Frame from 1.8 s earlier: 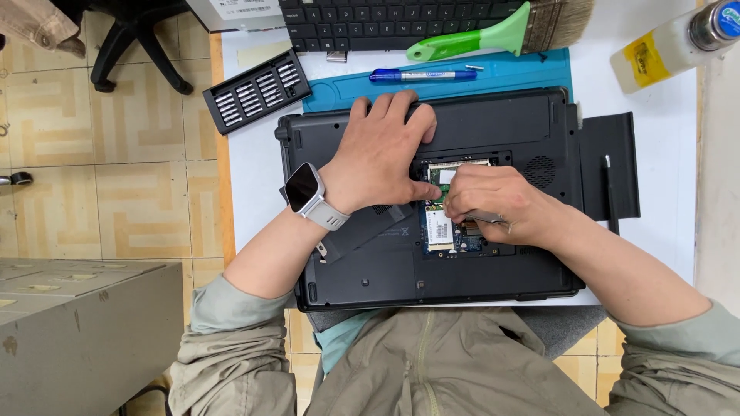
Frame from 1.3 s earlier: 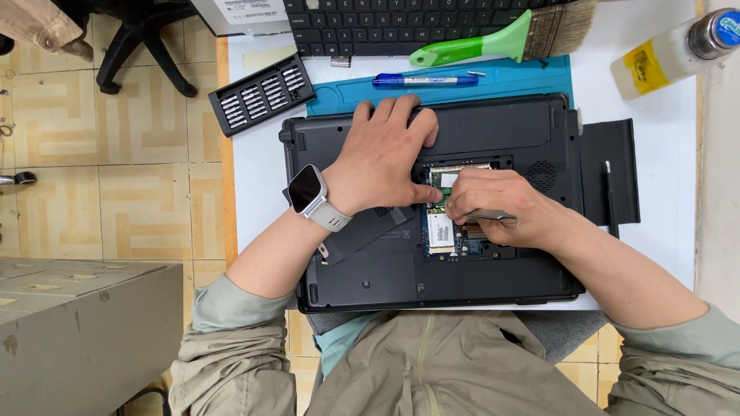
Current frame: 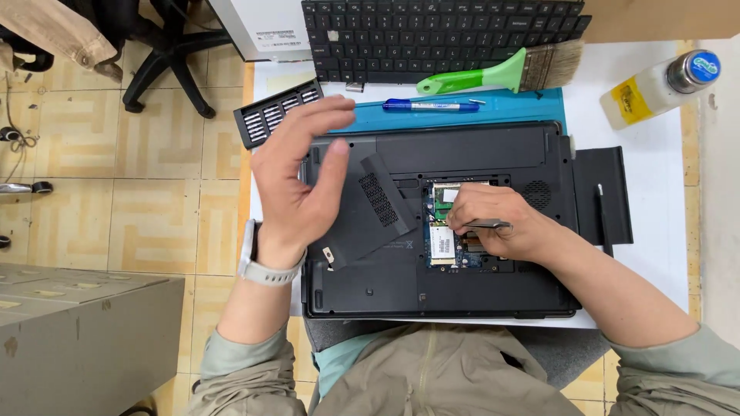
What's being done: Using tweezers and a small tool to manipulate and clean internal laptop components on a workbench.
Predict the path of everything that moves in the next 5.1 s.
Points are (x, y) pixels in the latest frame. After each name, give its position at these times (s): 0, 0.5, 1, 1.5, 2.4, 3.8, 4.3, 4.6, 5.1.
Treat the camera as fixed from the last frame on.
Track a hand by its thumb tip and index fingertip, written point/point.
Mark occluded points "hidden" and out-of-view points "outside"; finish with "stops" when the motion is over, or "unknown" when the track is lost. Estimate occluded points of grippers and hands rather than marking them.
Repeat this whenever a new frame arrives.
curved metal tweezers: (486, 224) (539, 157) (549, 155) (519, 195) (680, 239) (583, 213) stops
left hand: (341, 136)/(353, 122) (323, 122)/(334, 112) (314, 124)/(319, 116) (342, 136)/(344, 128) (356, 144)/(361, 136) (436, 228)/(443, 214) (453, 216)/(447, 225) (456, 208)/(439, 228) (448, 220)/(434, 223)
right hand: (467, 211)/(459, 234) (490, 173)/(487, 180) (494, 170)/(492, 173) (471, 213)/(475, 212) (674, 237)/(659, 222) (606, 230)/(601, 227) unknown

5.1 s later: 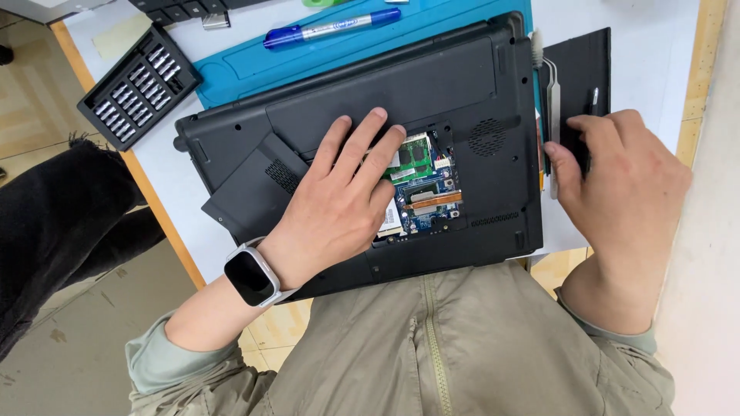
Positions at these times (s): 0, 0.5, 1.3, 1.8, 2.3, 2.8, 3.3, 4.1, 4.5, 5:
curved metal tweezers: (554, 121) (555, 122) (516, 166) (509, 184) (480, 195) (479, 193) (479, 198) (473, 191) (470, 194) (462, 219)
left hand: (387, 188)/(370, 197) (389, 183)/(380, 182) (315, 144)/(308, 135) (314, 146)/(308, 142) (308, 147)/(306, 144) (307, 147)/(305, 142) (308, 151)/(307, 143) (308, 152)/(308, 146) (310, 152)/(310, 146) (443, 247)/(444, 215)
right hand: (553, 137)/(577, 125) (560, 136)/(568, 139) (529, 169)/(520, 162) (522, 189)/(518, 180) (486, 210)/(491, 198) (481, 210)/(489, 201) (478, 213)/(488, 205) (481, 215)/(485, 196) (468, 215)/(479, 196) (473, 236)/(468, 216)

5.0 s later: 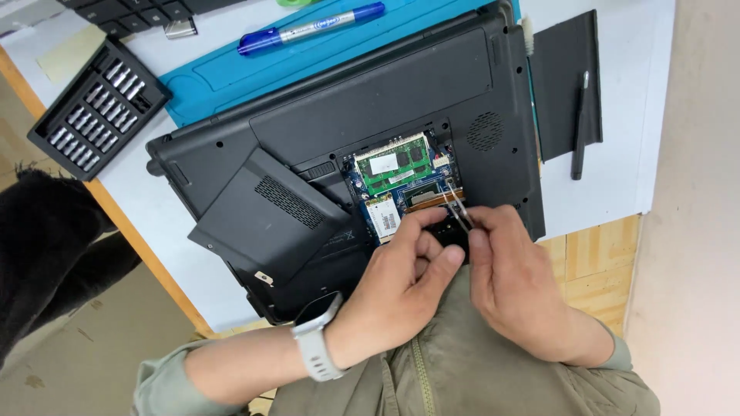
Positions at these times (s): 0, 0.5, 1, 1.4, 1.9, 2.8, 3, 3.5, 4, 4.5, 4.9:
curved metal tweezers: (465, 220) (459, 216) (455, 199) (455, 198) (457, 197) (459, 198) (461, 198) (463, 206) (471, 217) (473, 198) (483, 192)
left hand: (453, 253)/(448, 218) (453, 217)/(437, 243) (454, 202)/(435, 226) (454, 198)/(435, 221) (449, 194)/(435, 221) (450, 191)/(440, 217) (450, 190)/(439, 217) (453, 192)/(441, 216) (458, 189)/(446, 215) (368, 244)/(368, 242) (163, 189)/(174, 193)
right hand: (478, 236)/(470, 216) (466, 232)/(467, 198) (464, 215)/(472, 197) (462, 214)/(471, 196) (464, 218)/(467, 191) (467, 217)/(464, 195) (468, 216)/(465, 197) (467, 213)/(465, 195) (475, 208)/(464, 193) (490, 206)/(475, 180) (478, 214)/(485, 182)

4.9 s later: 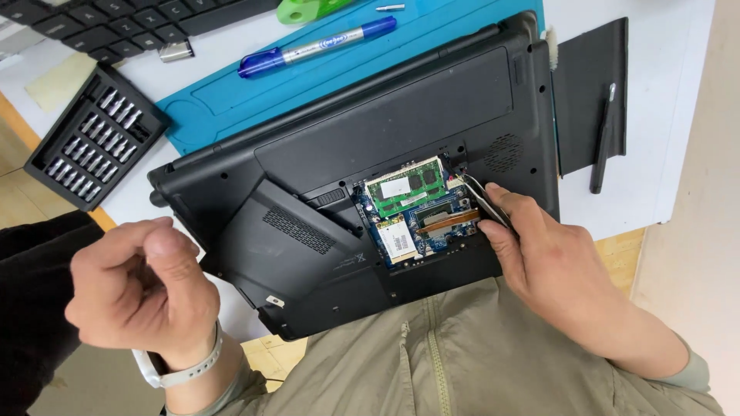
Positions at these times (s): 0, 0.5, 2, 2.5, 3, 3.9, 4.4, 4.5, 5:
left hand: (160, 234)/(172, 229) (163, 226)/(175, 231) (159, 233)/(176, 205) (156, 235)/(179, 202) (148, 244)/(178, 202) (144, 254)/(178, 201) (149, 257)/(184, 199) (148, 259)/(181, 200) (146, 268)/(179, 208)
right hand: (489, 232)/(496, 197) (495, 234)/(501, 220) (495, 219)/(501, 215) (494, 219)/(484, 206) stops

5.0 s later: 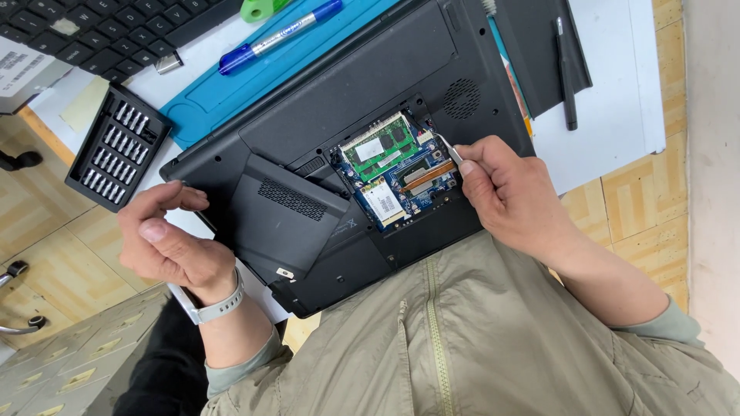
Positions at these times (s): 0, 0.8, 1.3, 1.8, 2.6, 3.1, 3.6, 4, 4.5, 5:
curved metal tweezers: (458, 159) (458, 157) (459, 156) (453, 155) (458, 154) (517, 152) (513, 163) (505, 169) (509, 154) (532, 99)
black precision screwdriver: (565, 75) (565, 75) (565, 75) (565, 75) (565, 75) (565, 75) (565, 75) (565, 75) (565, 75) (570, 49)
left hand: (145, 227)/(175, 186) (153, 223)/(185, 182) (154, 225)/(183, 182) (151, 227)/(184, 185) (150, 224)/(185, 183) (148, 206)/(135, 189) (246, 278)/(215, 262) (274, 283)/(217, 269) (287, 284)/(237, 267) (268, 299)/(240, 267)
right hand: (466, 168)/(458, 162) (471, 162)/(456, 154) (469, 164)/(459, 156) (465, 168)/(466, 153) (473, 160)/(461, 157) (536, 150)/(527, 136) (525, 156)/(520, 145) (467, 172)/(506, 148) (488, 157)/(513, 136) (554, 102)/(560, 49)

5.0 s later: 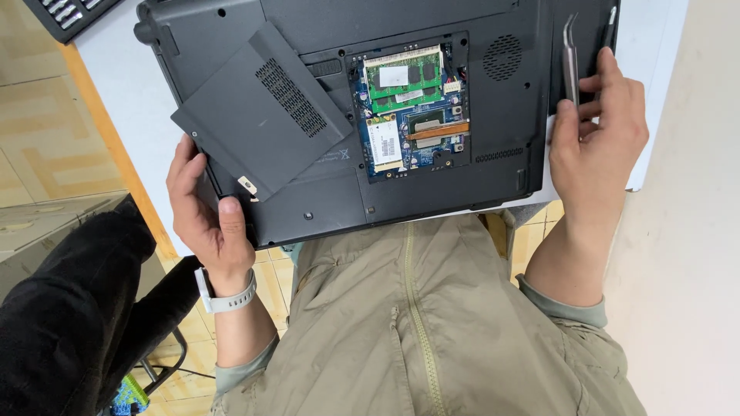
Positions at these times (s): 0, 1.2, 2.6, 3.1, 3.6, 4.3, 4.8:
black precision screwdriver: (606, 55) (617, 138) (502, 159) (499, 157) (502, 166) stops
left hand: (226, 201)/(202, 157) (213, 201)/(203, 159) (204, 204)/(206, 161) (203, 203)/(206, 160) (196, 203)/(203, 159) stops
right hand: (573, 105)/(600, 50) (657, 144)/(661, 135) (487, 163)/(505, 150) (478, 161)/(527, 157) (494, 168)/(494, 170) (495, 159)/(503, 156) (480, 174)/(530, 174)

